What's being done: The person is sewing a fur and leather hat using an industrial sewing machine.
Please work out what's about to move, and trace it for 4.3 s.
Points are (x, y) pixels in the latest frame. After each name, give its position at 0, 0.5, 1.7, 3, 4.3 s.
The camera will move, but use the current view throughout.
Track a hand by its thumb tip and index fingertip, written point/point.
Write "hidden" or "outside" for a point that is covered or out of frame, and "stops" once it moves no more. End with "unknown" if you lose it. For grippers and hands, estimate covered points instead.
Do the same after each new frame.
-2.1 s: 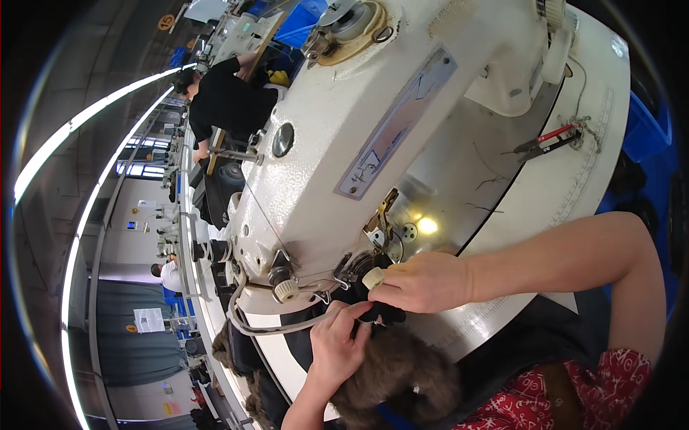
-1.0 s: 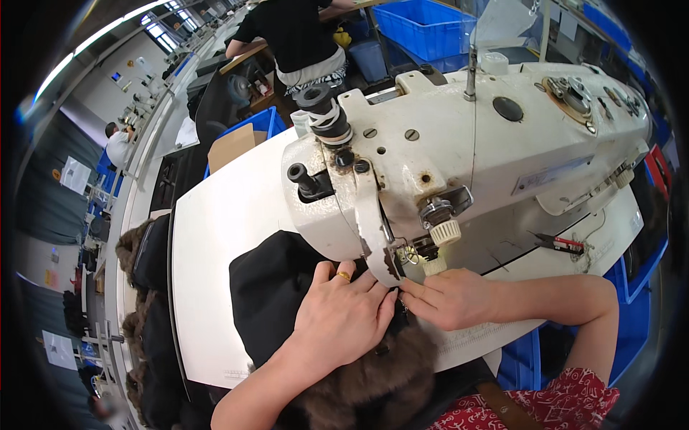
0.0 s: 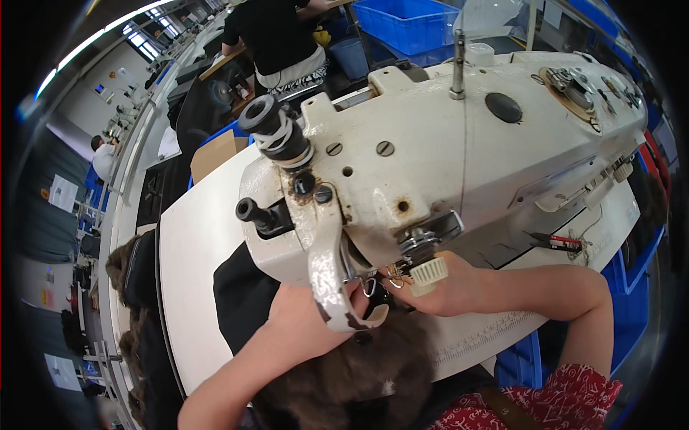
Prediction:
black hat with brown fur trim: (344, 360) (364, 362) (362, 346) (344, 342) (352, 356)
left hand: (362, 292)/(353, 288) (366, 317)/(366, 297) (334, 316)/(361, 287) (328, 303)/(344, 285) (360, 307)/(363, 286)
right hand: (407, 293)/(403, 288) (409, 296)/(397, 282) (400, 292)/(400, 286) (372, 293)/(364, 305) (398, 287)/(410, 281)

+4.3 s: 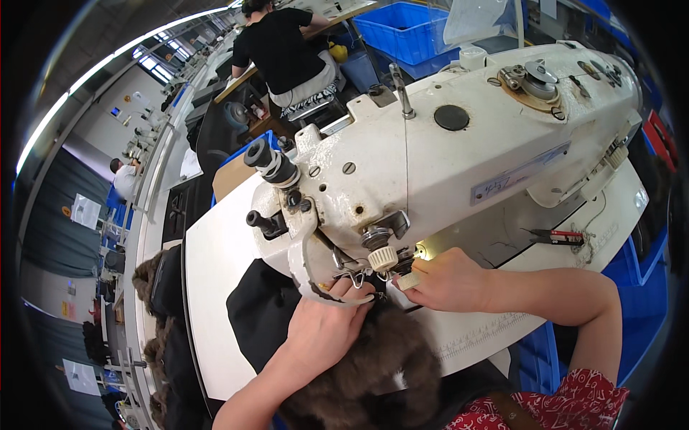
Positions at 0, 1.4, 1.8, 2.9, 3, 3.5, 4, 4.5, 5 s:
black hat with brown fur trim: (361, 353) (368, 349) (355, 346) (386, 352) (386, 352) (383, 352) (375, 354) (374, 361) (368, 348)
left hand: (368, 307)/(370, 287) (367, 319)/(363, 287) (392, 316)/(379, 290) (392, 315)/(381, 291) (392, 315)/(380, 292) (388, 316)/(381, 290) (389, 313)/(384, 290) (392, 312)/(384, 293) (363, 317)/(372, 293)
right hand: (404, 288)/(414, 282) (401, 291)/(392, 284) (416, 294)/(404, 289) (422, 297)/(410, 287) (422, 297)/(410, 287) (421, 296)/(402, 286) (427, 295)/(409, 292) (421, 287)/(417, 280) (397, 315)/(396, 317)

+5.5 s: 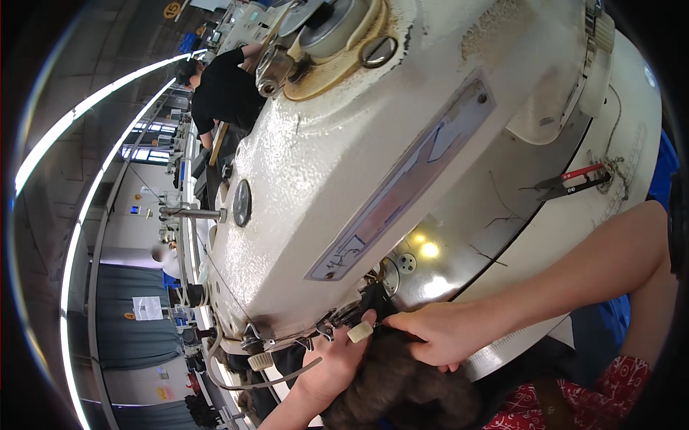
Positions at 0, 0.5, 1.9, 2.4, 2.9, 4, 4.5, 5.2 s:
black hat with brown fur trim: (379, 360) (378, 361) (380, 361) (379, 364) (390, 375) (396, 373) (396, 372) (361, 385)
left hand: (356, 341)/(366, 318) (356, 328)/(364, 312) (364, 325)/(370, 310) (367, 326)/(367, 311) (397, 334)/(376, 312) (393, 311)/(381, 305) (391, 305)/(378, 310) (387, 378)/(373, 374)
right hand: (416, 350)/(394, 328) (396, 319)/(386, 319) (401, 302)/(412, 303) (400, 300)/(395, 294) (430, 297)/(425, 291) (438, 291)/(439, 284) (443, 280)/(443, 276) (439, 418)/(411, 340)

